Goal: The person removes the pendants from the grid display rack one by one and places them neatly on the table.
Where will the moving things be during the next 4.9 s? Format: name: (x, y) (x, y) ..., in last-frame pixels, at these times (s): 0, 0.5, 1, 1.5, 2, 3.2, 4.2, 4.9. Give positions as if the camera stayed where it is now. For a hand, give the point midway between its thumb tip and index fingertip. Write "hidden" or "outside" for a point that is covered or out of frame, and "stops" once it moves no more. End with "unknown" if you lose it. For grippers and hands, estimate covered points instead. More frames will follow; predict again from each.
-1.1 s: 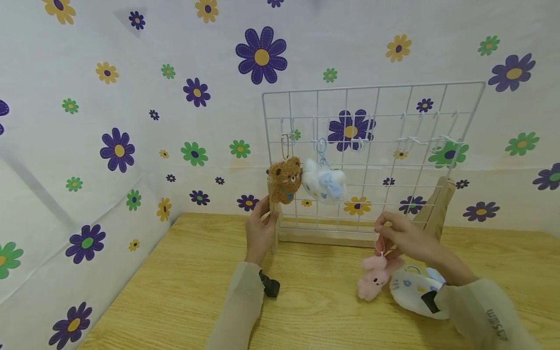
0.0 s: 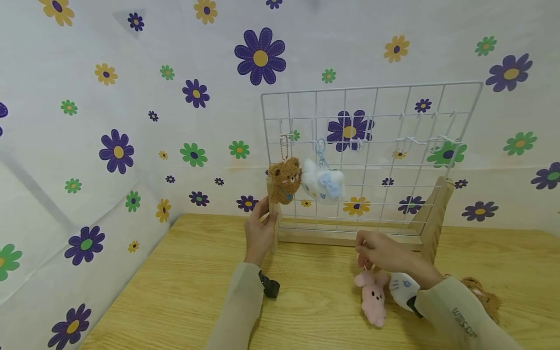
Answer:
right hand: (355, 249) (366, 228) (369, 202) (366, 185) (360, 173) (336, 156) (324, 152) (319, 153)

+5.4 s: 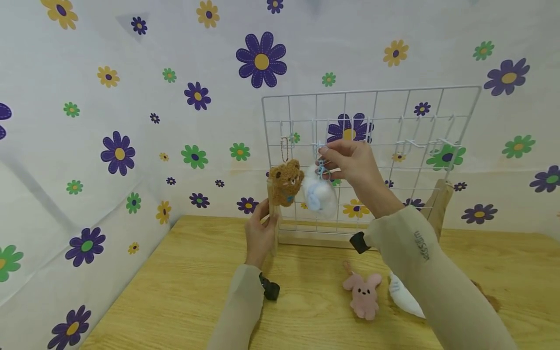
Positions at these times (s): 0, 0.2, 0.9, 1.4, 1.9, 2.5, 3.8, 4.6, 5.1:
white Hello Kitty plush pendant: (319, 193) (319, 193) (321, 202) (328, 213) (337, 232) (340, 242) (334, 271) (330, 289) (327, 290)
right hand: (321, 152) (321, 152) (319, 163) (327, 179) (334, 192) (341, 200) (334, 224) (325, 242) (322, 251)

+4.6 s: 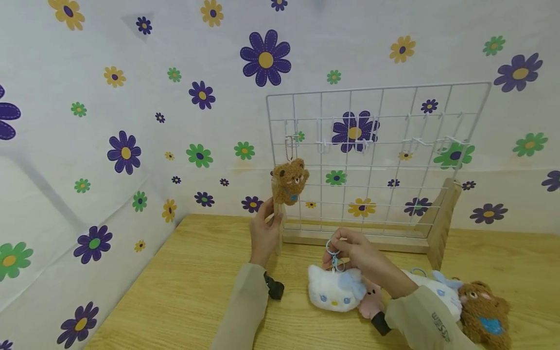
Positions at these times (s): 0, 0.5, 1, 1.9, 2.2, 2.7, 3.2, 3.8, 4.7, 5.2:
right hand: (330, 242) (326, 250) (328, 259) (337, 224) (337, 205) (331, 189) (326, 178) (316, 168) (306, 158) (301, 154)

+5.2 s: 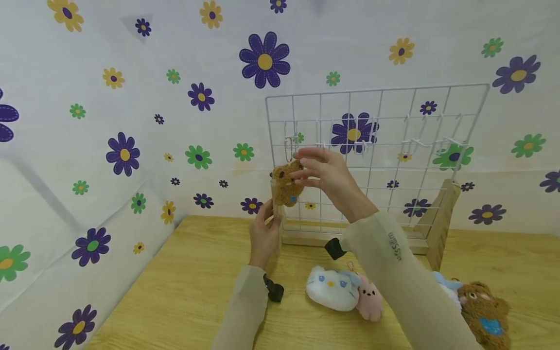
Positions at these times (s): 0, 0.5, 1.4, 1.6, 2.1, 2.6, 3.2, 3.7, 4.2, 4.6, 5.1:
brown bear plush pendant: (287, 183) (286, 184) (279, 188) (278, 189) (280, 192) (292, 198) (306, 213) (301, 212) (311, 226) (312, 234) (309, 241)
right hand: (301, 156) (294, 154) (288, 159) (288, 158) (291, 161) (295, 173) (303, 184) (307, 189) (311, 193) (313, 198) (316, 200)

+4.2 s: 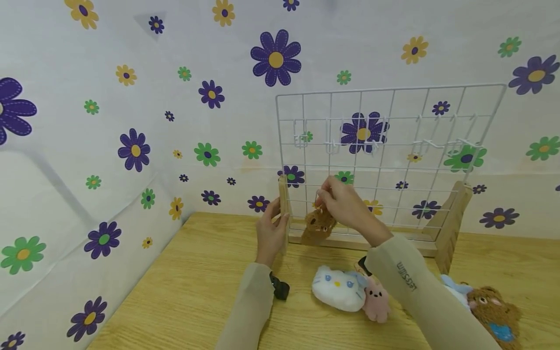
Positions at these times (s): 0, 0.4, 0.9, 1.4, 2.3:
brown bear plush pendant: (318, 226) (319, 234) (316, 240) (307, 255) hidden
right hand: (320, 193) (322, 197) (324, 200) (315, 209) unknown

